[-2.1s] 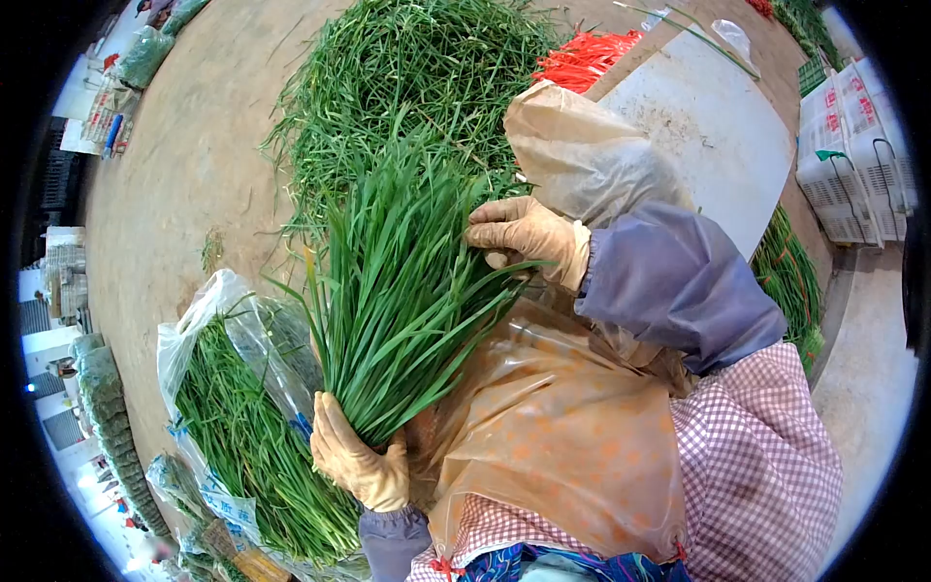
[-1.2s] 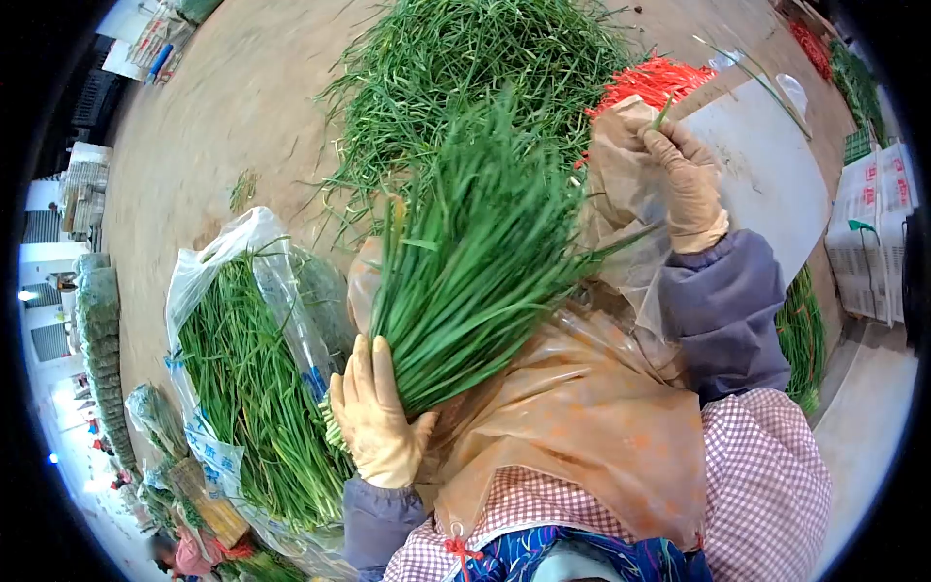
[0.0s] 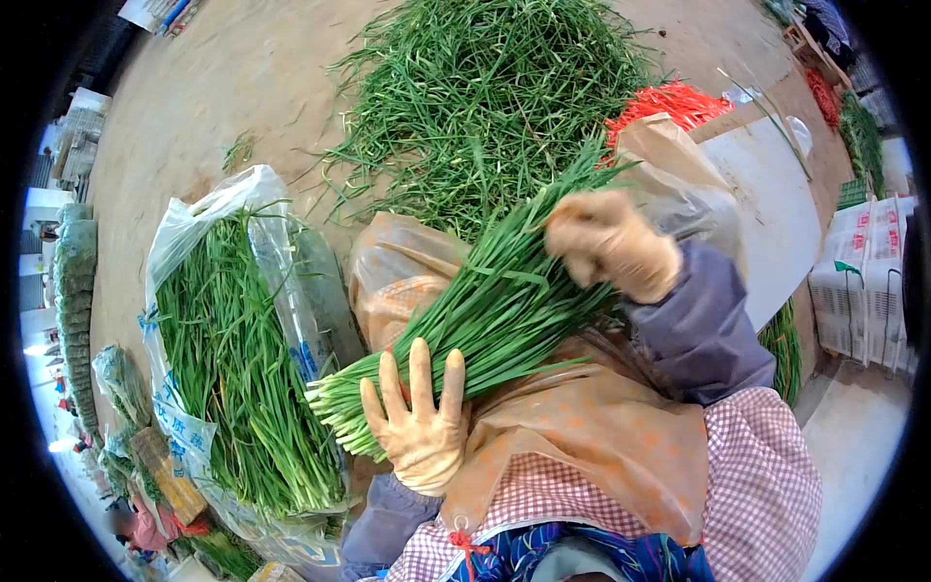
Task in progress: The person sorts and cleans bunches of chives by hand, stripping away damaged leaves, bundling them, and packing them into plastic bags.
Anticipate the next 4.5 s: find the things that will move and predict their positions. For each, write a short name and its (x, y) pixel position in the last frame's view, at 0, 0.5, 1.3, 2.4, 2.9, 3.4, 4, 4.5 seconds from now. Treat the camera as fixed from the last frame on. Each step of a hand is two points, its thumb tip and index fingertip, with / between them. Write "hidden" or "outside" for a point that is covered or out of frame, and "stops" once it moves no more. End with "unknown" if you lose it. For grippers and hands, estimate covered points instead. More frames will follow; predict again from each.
chive bundle tied with red strip: (473, 313) (481, 315) (491, 316) (497, 321) (491, 325) (484, 325) (489, 324) (510, 306)
left hand: (461, 404)/(454, 351) (474, 410)/(458, 355) (472, 407)/(459, 361) (478, 403)/(464, 360) (481, 403)/(468, 362) (468, 398)/(467, 361) (470, 406)/(458, 363) (466, 414)/(433, 347)
right hand: (546, 234)/(549, 244) (546, 240)/(542, 208) (643, 195)/(634, 206) (640, 226)/(628, 225) (543, 195)/(548, 201) (558, 149)/(560, 150) (535, 219)/(525, 211) (649, 235)/(640, 233)

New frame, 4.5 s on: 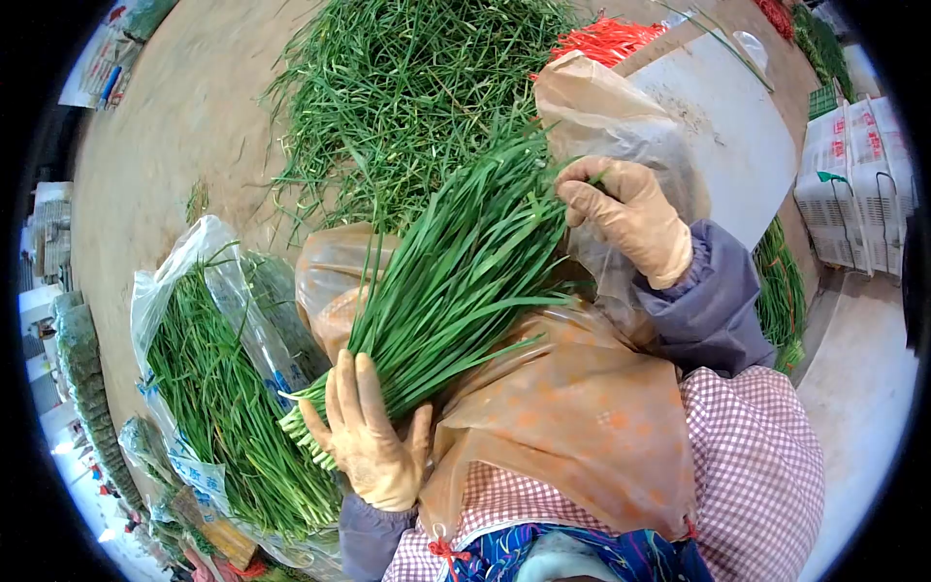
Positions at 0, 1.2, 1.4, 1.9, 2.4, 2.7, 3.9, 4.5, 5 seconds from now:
chive bundle tied with red strip: (436, 298) (435, 304) (429, 304) (430, 298) (440, 302) (436, 297) (390, 274) (384, 280) (380, 285)
left hand: (421, 414)/(361, 358) (421, 412)/(356, 328) (423, 411)/(355, 327) (415, 411)/(351, 325) (422, 423)/(357, 328) (417, 418)/(353, 325) (375, 394)/(315, 334) stops
right hand: (563, 189)/(558, 188) (576, 188)/(558, 179) (474, 245)/(493, 229) (555, 121)/(545, 132) (581, 178)/(567, 184) (513, 254)/(519, 252) (552, 129)/(535, 125) (511, 141)/(511, 151) (427, 294)/(438, 287)

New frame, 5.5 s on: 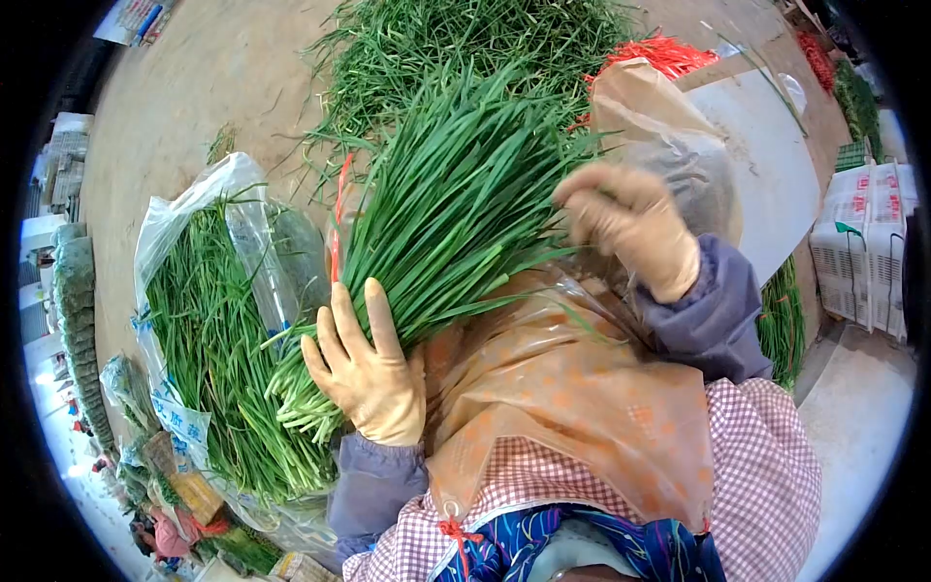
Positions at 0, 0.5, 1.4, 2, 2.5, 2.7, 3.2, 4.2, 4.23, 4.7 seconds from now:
chive bundle tied with red strip: (432, 244) (449, 248) (421, 298) (397, 321) (398, 235) (412, 219) (428, 214) (480, 172) (483, 173) (485, 152)
left hand: (407, 354)/(364, 278) (433, 367)/(402, 315) (452, 384)/(446, 340) (415, 375)/(374, 335) (459, 270)/(407, 226) (483, 266)/(413, 214) (492, 260)/(430, 200) (544, 214)/(448, 167) (524, 205)/(454, 159) (428, 197)/(459, 150)
right hand: (570, 206)/(561, 202) (648, 129)/(632, 135) (495, 275)/(442, 220) (456, 357)/(402, 273) (454, 317)/(440, 249) (406, 333)/(405, 299) (509, 153)/(497, 116) (555, 227)/(572, 186) (542, 236)/(550, 197) (469, 189)/(473, 177)

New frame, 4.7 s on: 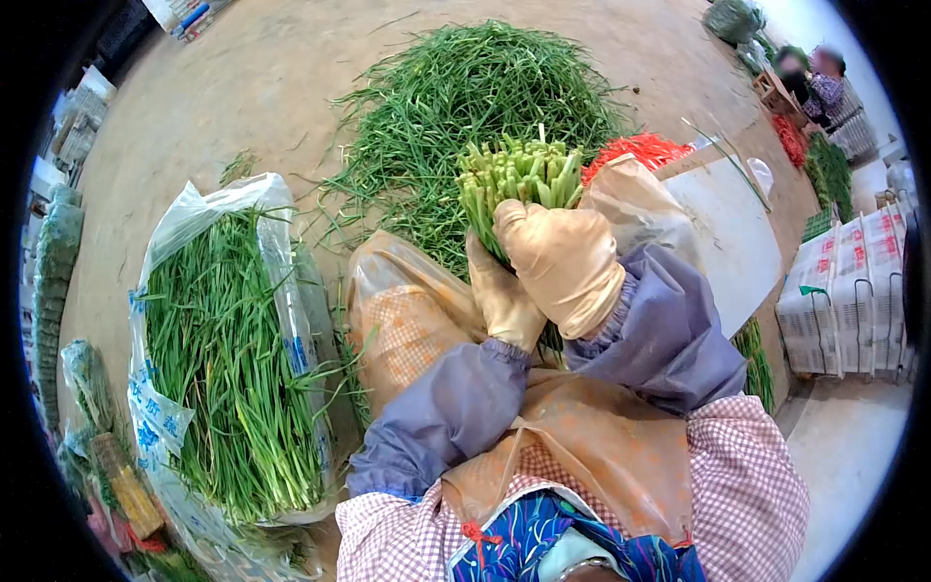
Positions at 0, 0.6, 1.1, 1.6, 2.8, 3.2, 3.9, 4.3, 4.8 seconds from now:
chive bundle tied with red strip: (516, 211) (527, 227) (530, 238) (528, 237) (615, 249) (746, 284) (744, 466) (788, 385) hidden
left hand: (470, 238)/(495, 208) (550, 254)/(493, 214) (567, 267)/(497, 224) (542, 245)/(493, 219) (567, 246)/(545, 206) (718, 230)/(689, 176) (710, 274)/(682, 233) (591, 275)/(574, 242) (518, 273)/(494, 249)
right hand: (512, 230)/(517, 222) (545, 256)/(558, 243) (567, 250)/(576, 225) (552, 241)/(561, 226) (601, 327)/(610, 209) (692, 364)/(717, 251) (739, 483)/(740, 474) (772, 328)/(771, 323) (659, 135)/(658, 131)

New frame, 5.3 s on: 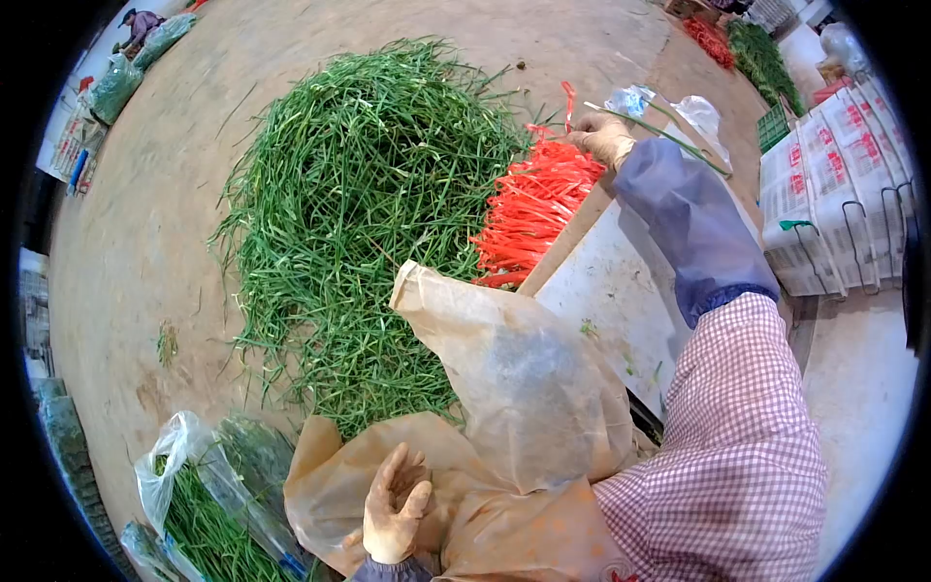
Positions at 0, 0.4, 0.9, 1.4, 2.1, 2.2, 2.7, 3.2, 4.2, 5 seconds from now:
red plastic tie strip: hidden hidden (737, 334) (643, 274) hidden hidden hidden hidden hidden hidden
left hand: (430, 488)/(400, 451) (437, 502)/(408, 466) (443, 508)/(414, 469) (451, 552)/(414, 514) outside outside outside outside outside outside
right hand: (566, 138)/(570, 139) (545, 214)/(554, 205) (648, 191)/(624, 217) (679, 222)/(686, 197) outside outside outside outside outside outside

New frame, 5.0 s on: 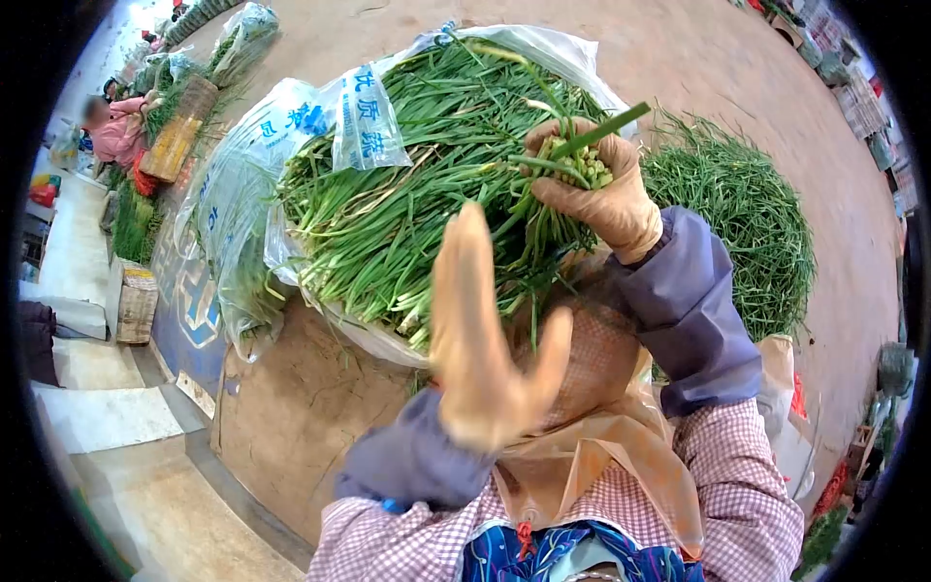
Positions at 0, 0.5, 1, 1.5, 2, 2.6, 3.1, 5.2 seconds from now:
loose bunch of chives: (560, 204) (564, 186) (790, 188) (672, 322) (635, 367) (675, 371) (648, 346) (666, 197)
left hand: (555, 314)/(469, 219) (553, 263)/(518, 184) (524, 290)/(515, 220) unknown
right hand: (532, 191)/(530, 143) (534, 198)/(533, 156) (879, 190)/(876, 183) (869, 284)/(862, 262) (767, 307)/(761, 288) (761, 311)/(743, 300) (694, 319)/(663, 309) (746, 207)/(745, 203)

